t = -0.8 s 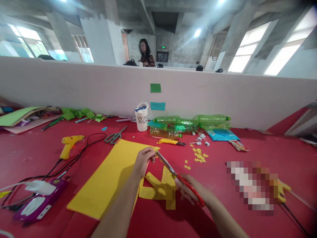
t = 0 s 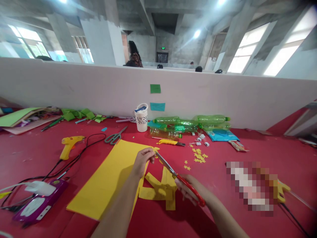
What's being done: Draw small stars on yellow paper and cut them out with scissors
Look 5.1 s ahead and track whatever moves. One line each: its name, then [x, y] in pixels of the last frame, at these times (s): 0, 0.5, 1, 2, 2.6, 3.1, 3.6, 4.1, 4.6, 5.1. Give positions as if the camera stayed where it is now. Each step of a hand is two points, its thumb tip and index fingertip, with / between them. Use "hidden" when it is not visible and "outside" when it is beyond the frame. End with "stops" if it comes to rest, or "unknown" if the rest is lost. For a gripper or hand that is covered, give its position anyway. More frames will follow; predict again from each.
red-handled scissors: [177, 176] [177, 176] [177, 176] [175, 177] [187, 163] [196, 160] [183, 166] [195, 159] [186, 166] [199, 162]
yellow paper strip with star cutouts: [156, 151] [158, 152] [164, 153] [163, 151] [170, 178] [168, 174] [174, 178] [170, 176] [171, 160] [164, 147]
small yellow paper star: hidden hidden hidden hidden [177, 169] [188, 164] [189, 165] hidden hidden hidden
left hand: [144, 153]/[144, 157] [144, 153]/[144, 156] [146, 153]/[145, 156] [145, 153]/[145, 155] [164, 168]/[162, 171] [162, 167]/[163, 165] [161, 172]/[163, 164] [160, 164]/[159, 162] [158, 163]/[157, 161] [156, 148]/[153, 147]
right hand: [165, 181]/[171, 190] [165, 181]/[170, 190] [162, 183]/[168, 190] [159, 180]/[166, 189] [167, 169]/[171, 173] [180, 166]/[182, 167] [168, 171]/[172, 178] [177, 164]/[183, 179] [167, 171]/[170, 171] [178, 162]/[180, 164]

